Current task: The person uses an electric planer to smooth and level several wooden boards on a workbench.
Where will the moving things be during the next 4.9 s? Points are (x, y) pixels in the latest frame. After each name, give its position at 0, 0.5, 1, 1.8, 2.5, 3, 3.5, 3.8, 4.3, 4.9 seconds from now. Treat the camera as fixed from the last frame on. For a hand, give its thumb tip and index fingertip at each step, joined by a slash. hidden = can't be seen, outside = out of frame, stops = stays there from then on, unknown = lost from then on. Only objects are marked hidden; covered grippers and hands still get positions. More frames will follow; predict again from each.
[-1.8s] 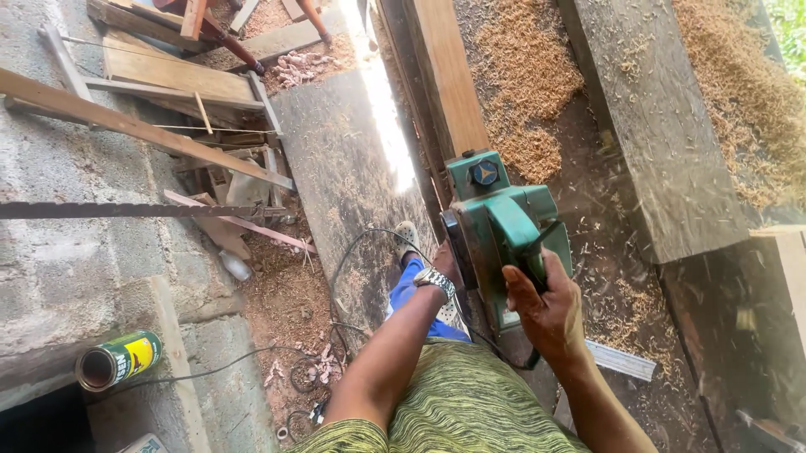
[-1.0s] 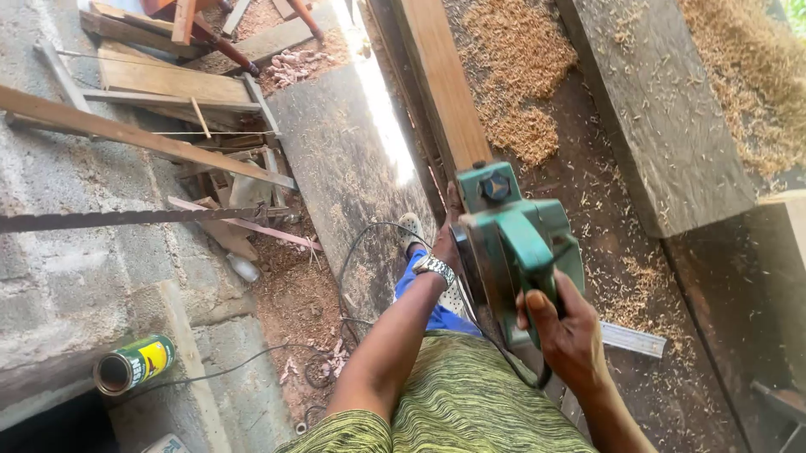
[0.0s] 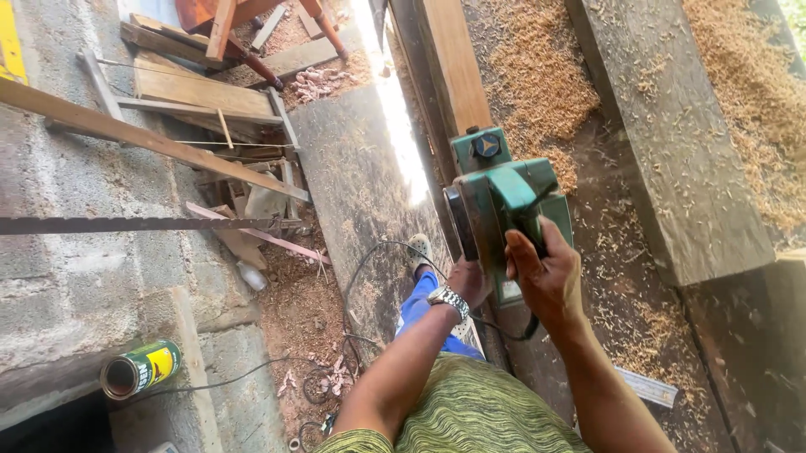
green electric planer: (506, 209) (483, 119) (614, 239) (605, 321) (598, 324) (620, 326) (584, 335) (544, 323) (531, 306) (512, 252)
long light-brown wooden board: (453, 82) (459, 62) (471, 134) (495, 26) (488, 23) (495, 93) (472, 152) (470, 144) (468, 142) (460, 118)
left hand: (501, 270)/(501, 260) (493, 273)/(467, 222) (524, 273)/(465, 222) (576, 153)/(475, 58) (580, 128)/(475, 24) (554, 242)/(468, 155) (518, 271)/(469, 217) (478, 248)/(480, 223) (460, 228)/(494, 229) (474, 247)/(493, 246)
right hand: (510, 234)/(513, 235) (487, 109)/(487, 121) (630, 254)/(624, 261) (613, 312)/(602, 323) (604, 312)/(592, 324) (637, 334)/(617, 346) (623, 398)/(595, 369) (577, 387)/(559, 368) (553, 363)/(548, 360) (528, 285)/(529, 295)

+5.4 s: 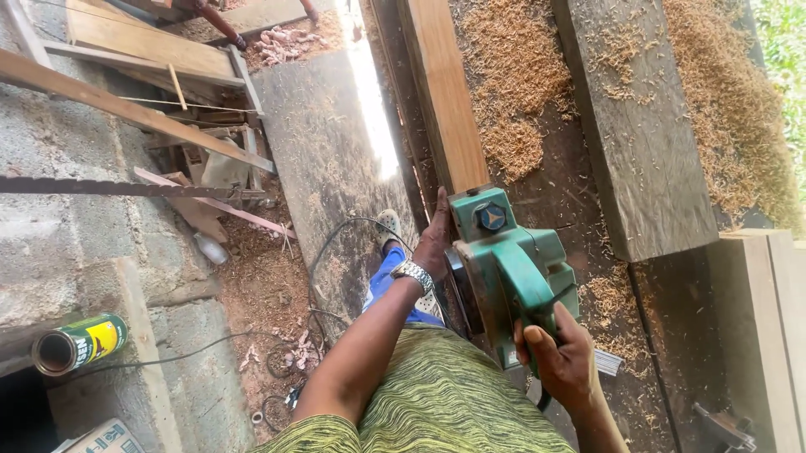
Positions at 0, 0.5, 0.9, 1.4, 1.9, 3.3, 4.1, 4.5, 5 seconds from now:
green electric planer: (514, 272) (500, 242) (509, 257) (498, 227) (512, 263) (475, 95) (475, 33) outside outside
long light-brown wooden board: (448, 101) (441, 84) (449, 89) (443, 75) (451, 95) outside stops
left hand: (446, 210)/(457, 188) (443, 207)/(466, 211) (439, 194)/(472, 197) (441, 214)/(463, 218) (438, 198)/(473, 201) (405, 119)/(406, 106) (452, 8)/outside outside outside
right hand: (531, 325)/(524, 327) (519, 286)/(514, 293) (523, 306)/(521, 315) (514, 264)/(510, 278) (525, 313)/(522, 321) (483, 115)/(489, 140) (468, 43)/(474, 71) outside/(458, 3) outside

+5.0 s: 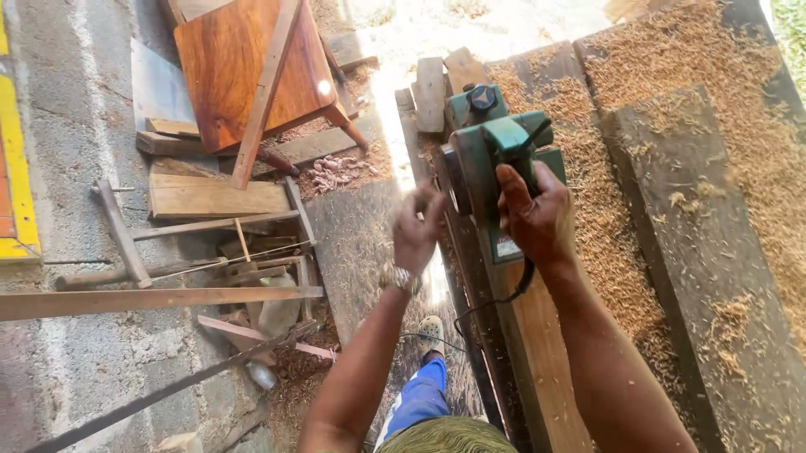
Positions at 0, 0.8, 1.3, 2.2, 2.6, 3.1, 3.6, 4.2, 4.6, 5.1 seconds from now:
green electric planer: (499, 164) (463, 70) (492, 138) (575, 416) outside outside outside outside outside outside
black power cord: (476, 310) (440, 258) (446, 293) (467, 430) outside outside outside outside outside (471, 447)
left hand: (442, 197)/(435, 190) (403, 351)/(397, 349) (399, 375)/(396, 378) (414, 447)/(405, 443) outside/(408, 447) outside/(417, 449) outside/(417, 443) (420, 448)/(415, 436) (418, 440)/(411, 428) (413, 431)/(404, 421)
right hand: (502, 168)/(505, 188) (477, 25)/(473, 56) (506, 109)/(492, 98) (595, 439)/(570, 395) outside outside outside outside outside outside

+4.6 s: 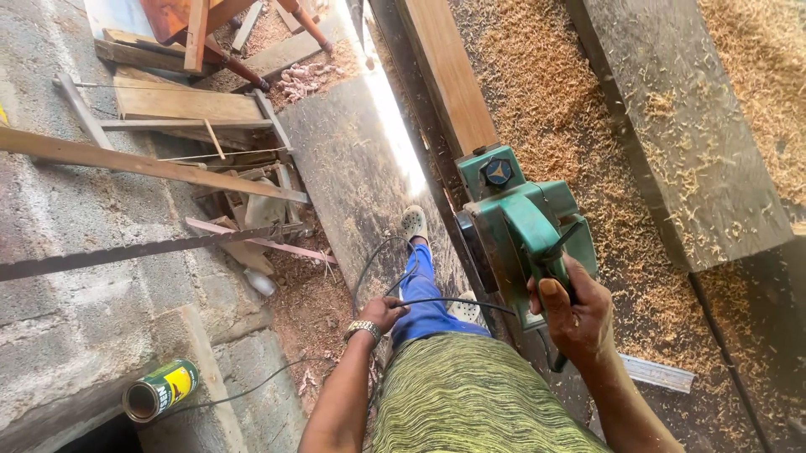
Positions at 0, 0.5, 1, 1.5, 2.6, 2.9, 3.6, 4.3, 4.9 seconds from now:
green electric planer: (524, 232) (503, 183) (482, 129) (458, 62) outside outside outside (582, 218) (591, 324)
long light-brown wooden board: (453, 82) (453, 82) (453, 82) (453, 82) (453, 82) (453, 82) (453, 82) (453, 82) (454, 126)
black power cord: (453, 299) (448, 282) (453, 296) (456, 286) (422, 187) (408, 162) (407, 121) (483, 351) (483, 351)
left hand: (409, 309)/(403, 305) (403, 303)/(396, 299) (399, 306)/(398, 301) (395, 313)/(394, 309) (388, 282)/(390, 281) (384, 268)/(387, 267) (392, 243)/(398, 246) (453, 288)/(426, 232) (535, 287)/(476, 253)
right hand: (544, 279)/(538, 256) (523, 216)/(520, 204) (498, 148)/(500, 145) (470, 67)/(473, 82) outside outside outside (578, 267)/(590, 267) (581, 332)/(591, 324)

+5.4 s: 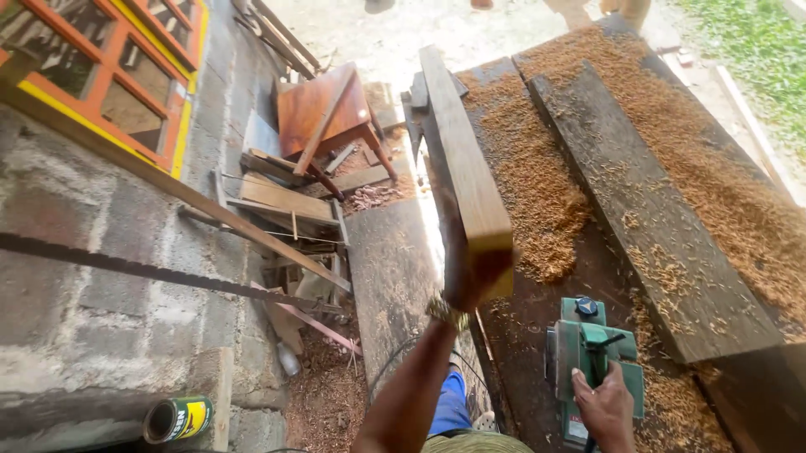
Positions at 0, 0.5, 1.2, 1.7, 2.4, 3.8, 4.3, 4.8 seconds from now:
green electric planer: (592, 365) (587, 364) (590, 366) (589, 364) (581, 360) (581, 347) (562, 330) (521, 316)
long light-brown wooden board: (466, 170) (453, 128) (451, 131) (445, 131) (443, 127) (459, 181) (452, 198) (434, 189)
left hand: (527, 254)/(447, 193) (497, 177)/(396, 111) (494, 177)/(395, 104) (497, 179)/(410, 100) (489, 176)/(432, 108) (521, 315)/(490, 256) (496, 321)/(464, 263) (466, 387)/(458, 364)
right hand: (574, 370)/(591, 368) (567, 370)/(588, 364) (567, 375)/(591, 366) (565, 371)/(585, 364) (559, 365)/(580, 358) (560, 355)/(584, 348) (554, 354)/(569, 354) (535, 347)/(536, 356)

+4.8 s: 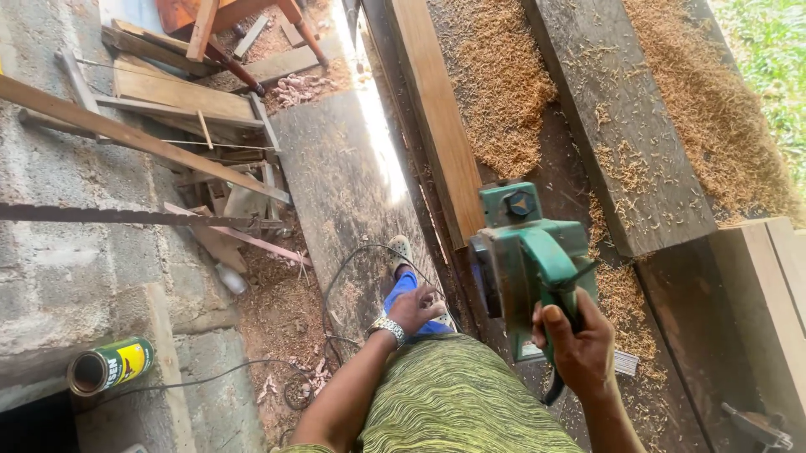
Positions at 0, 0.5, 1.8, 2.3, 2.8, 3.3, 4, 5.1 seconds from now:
green electric planer: (531, 267) (507, 266) (493, 239) (488, 216) (485, 186) (474, 132) (456, 51) outside
black power cord: (371, 245) (371, 245) (371, 245) (371, 245) (481, 290) (464, 216) (434, 115) (405, 17)
left hand: (442, 311)/(432, 286) (404, 305)/(392, 291) (404, 304)/(394, 294) (446, 308)/(443, 296) (470, 338)/(485, 329) (452, 307)/(463, 300) (429, 264)/(446, 259) (410, 226)/(428, 221)
right hand: (551, 307)/(545, 310) (521, 308)/(519, 304) (499, 274)/(505, 264) (491, 244)/(499, 242) (485, 203)/(494, 211) (474, 150)/(485, 158) (458, 69)/(468, 83) outside

